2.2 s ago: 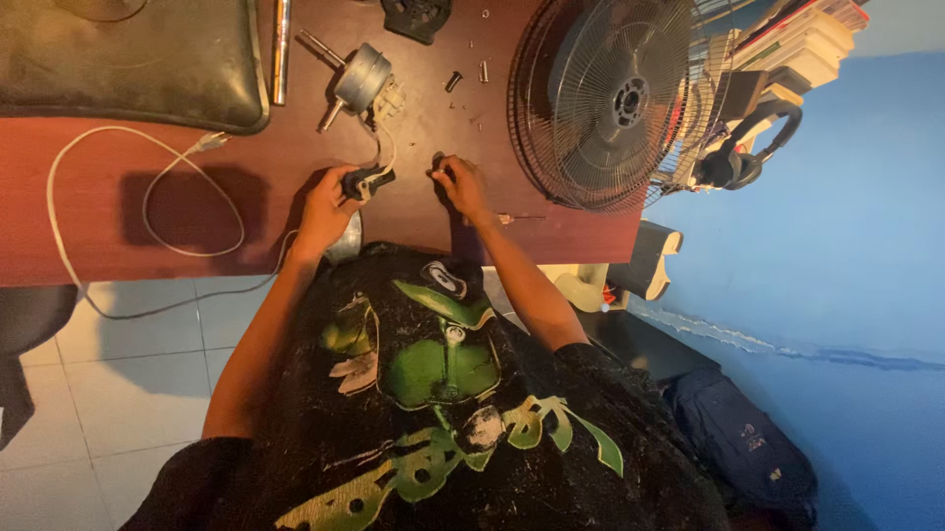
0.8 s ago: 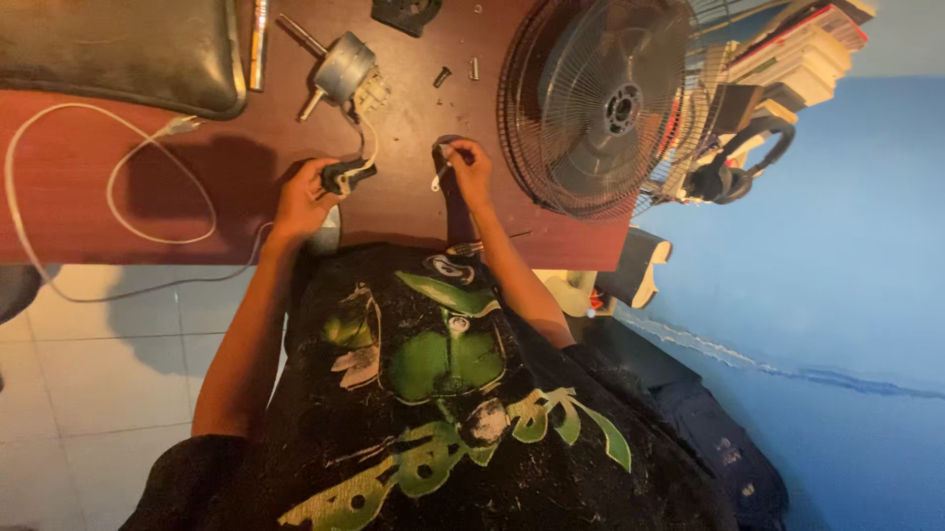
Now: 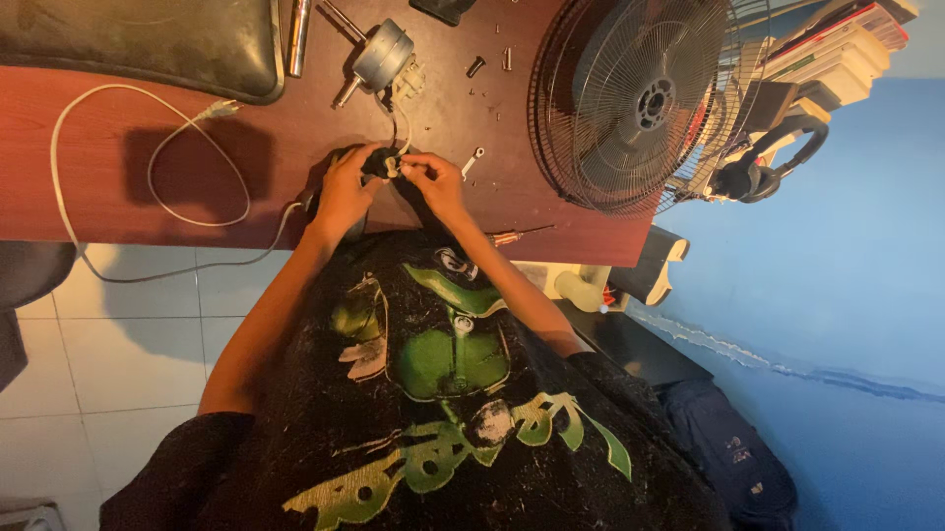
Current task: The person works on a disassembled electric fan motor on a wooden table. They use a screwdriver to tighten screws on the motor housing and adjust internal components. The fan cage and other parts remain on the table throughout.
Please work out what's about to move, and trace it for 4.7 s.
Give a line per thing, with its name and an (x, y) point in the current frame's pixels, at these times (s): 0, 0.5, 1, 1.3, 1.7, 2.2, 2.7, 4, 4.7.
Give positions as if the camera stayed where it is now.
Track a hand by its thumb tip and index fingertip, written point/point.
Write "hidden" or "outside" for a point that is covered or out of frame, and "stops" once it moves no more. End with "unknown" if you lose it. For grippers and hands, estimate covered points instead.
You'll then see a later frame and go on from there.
small flat metal link arm: (472, 162) (472, 162) (472, 162) (472, 162) (472, 162) (472, 162) (472, 162) hidden (510, 136)
right hand: (405, 168)/(405, 157) (402, 176)/(398, 163) (396, 174)/(399, 167) (400, 176)/(403, 171) (405, 178)/(407, 164) (416, 177)/(415, 163) (411, 172)/(411, 162) (473, 155)/(463, 141) (508, 149)/(505, 149)

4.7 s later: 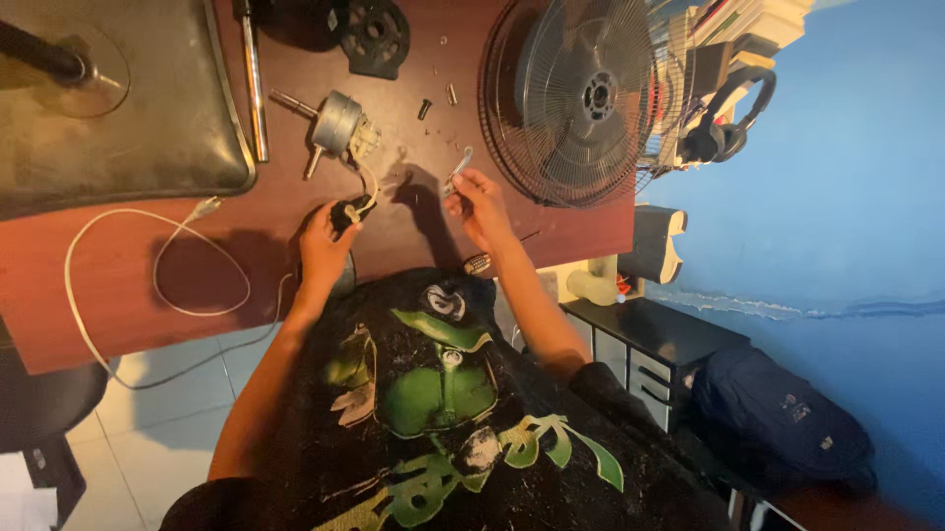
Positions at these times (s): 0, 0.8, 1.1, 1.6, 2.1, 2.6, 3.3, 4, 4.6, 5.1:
small flat metal link arm: (459, 168) (412, 221) (374, 235) (372, 238) (372, 232) (370, 225) (367, 219) (369, 216) (365, 215) (361, 224)
right hand: (459, 181)/(456, 181) (422, 218)/(408, 207) (382, 236)/(380, 229) (377, 239)/(376, 237) (384, 237)/(382, 236) (387, 227)/(386, 227) (388, 221)/(379, 224) (386, 215)/(382, 223) (383, 213)/(381, 222) (373, 226)/(376, 230)

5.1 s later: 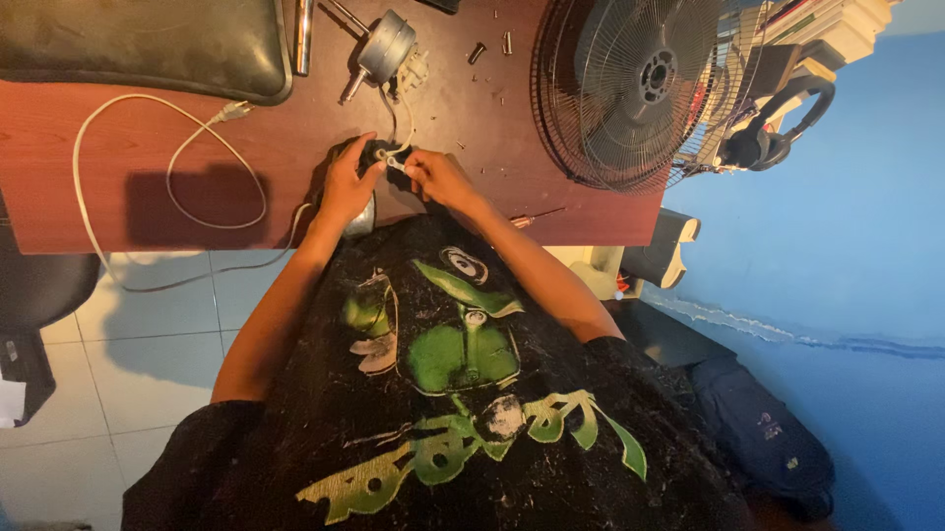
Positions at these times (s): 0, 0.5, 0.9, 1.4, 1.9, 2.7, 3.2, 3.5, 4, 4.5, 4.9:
small flat metal link arm: (396, 164) (397, 178) (396, 183) (402, 192) (401, 189) (401, 189) (398, 191) (399, 189) (399, 183) (395, 143) (402, 136)
right hand: (406, 168)/(409, 174) (402, 181)/(404, 189) (401, 185)/(400, 190) (461, 151)/(460, 141) (451, 151)/(452, 145) (399, 170)/(398, 165) (389, 170)/(391, 162) (389, 173)/(390, 163) (395, 162)/(392, 159) (484, 238)/(471, 216) (495, 238)/(491, 217)

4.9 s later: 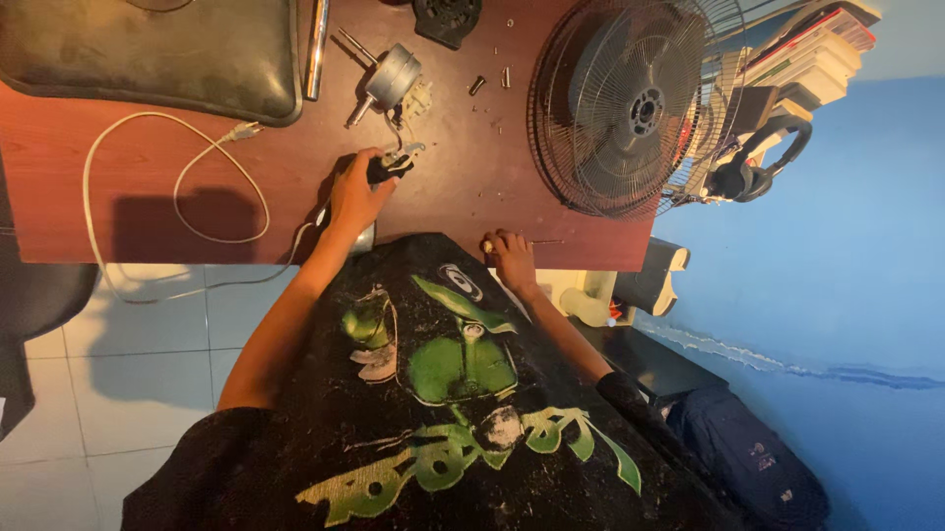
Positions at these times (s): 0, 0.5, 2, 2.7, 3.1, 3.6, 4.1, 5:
orange-handled screwdriver: (517, 243) (505, 175) (457, 134) (444, 138) (438, 148) (435, 148) (433, 151) (427, 146)
right hand: (492, 252)/(489, 231) (491, 181)/(506, 156) (468, 126)/(489, 95) (456, 125)/(462, 98) (446, 140)/(452, 113) (462, 149)/(461, 116) (446, 142)/(450, 114) (457, 142)/(451, 108)

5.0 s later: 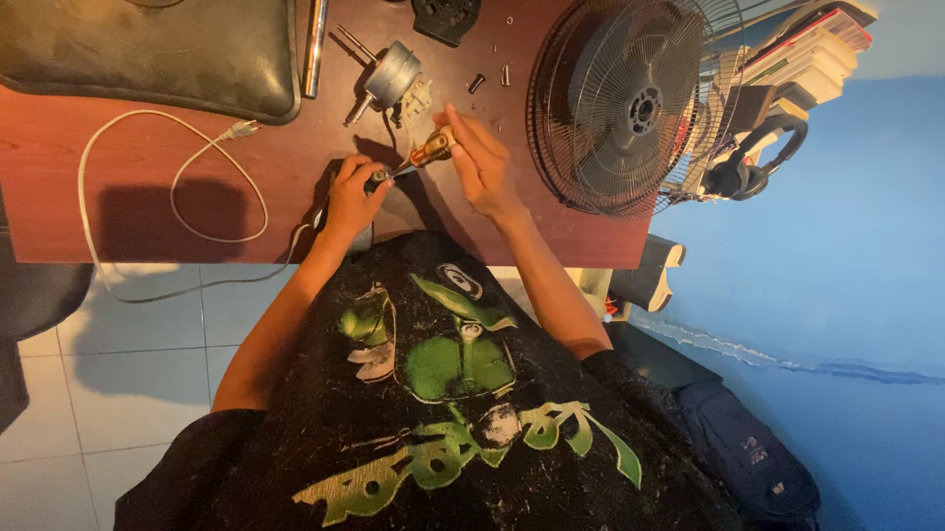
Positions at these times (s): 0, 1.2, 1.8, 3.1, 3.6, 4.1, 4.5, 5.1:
orange-handled screwdriver: (425, 152) (433, 152) (428, 153) (434, 152) (429, 137) (437, 100) (445, 103) (436, 98)
left hand: (389, 182)/(380, 167) (391, 181)/(384, 167) (390, 186)/(384, 171) (392, 184)/(386, 171) (390, 184)/(385, 168) (386, 163)/(386, 158) (379, 162)/(384, 159) (375, 161)/(381, 155)
right hand: (456, 147)/(449, 113) (444, 141)/(446, 111) (441, 144)/(441, 112) (446, 146)/(446, 112) (452, 127)/(450, 96) (463, 66)/(460, 42) (472, 65)/(469, 54) (466, 60)/(464, 36)

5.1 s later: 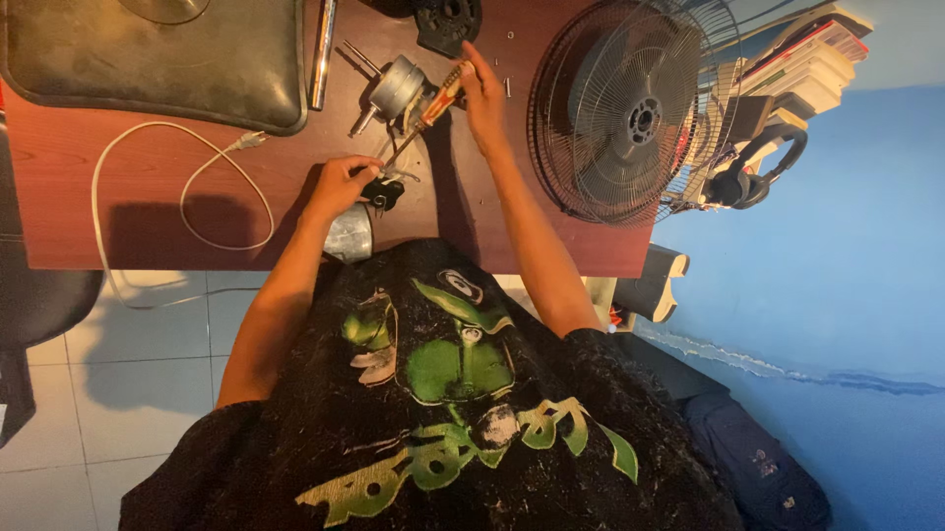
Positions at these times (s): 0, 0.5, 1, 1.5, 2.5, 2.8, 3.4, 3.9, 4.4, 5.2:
black plastic wired fan component: (382, 192) (384, 192) (384, 192) (383, 193) (391, 190) (391, 189) (391, 175) (388, 177) (410, 187) (409, 180)
orange-handled screwdriver: (436, 108) (430, 106) (431, 102) (431, 108) (448, 107) (461, 120) (509, 190) (527, 201) (505, 210) (505, 210)
left hand: (376, 170)/(382, 164) (379, 172)/(383, 166) (379, 171)/(382, 165) (378, 173)/(382, 169) (387, 177)/(387, 168) (384, 177)/(386, 168) (397, 178)/(390, 164) (399, 184)/(394, 170) (410, 198)/(399, 178) (395, 156)/(386, 158)
right hand: (465, 71)/(463, 49) (451, 58)/(447, 45) (453, 61)/(450, 40) (448, 62)/(454, 38) (473, 71)/(477, 50) (484, 81)/(483, 61) (503, 194)/(506, 176) (497, 183)/(497, 154) (418, 172)/(415, 161) (406, 178)/(401, 180)

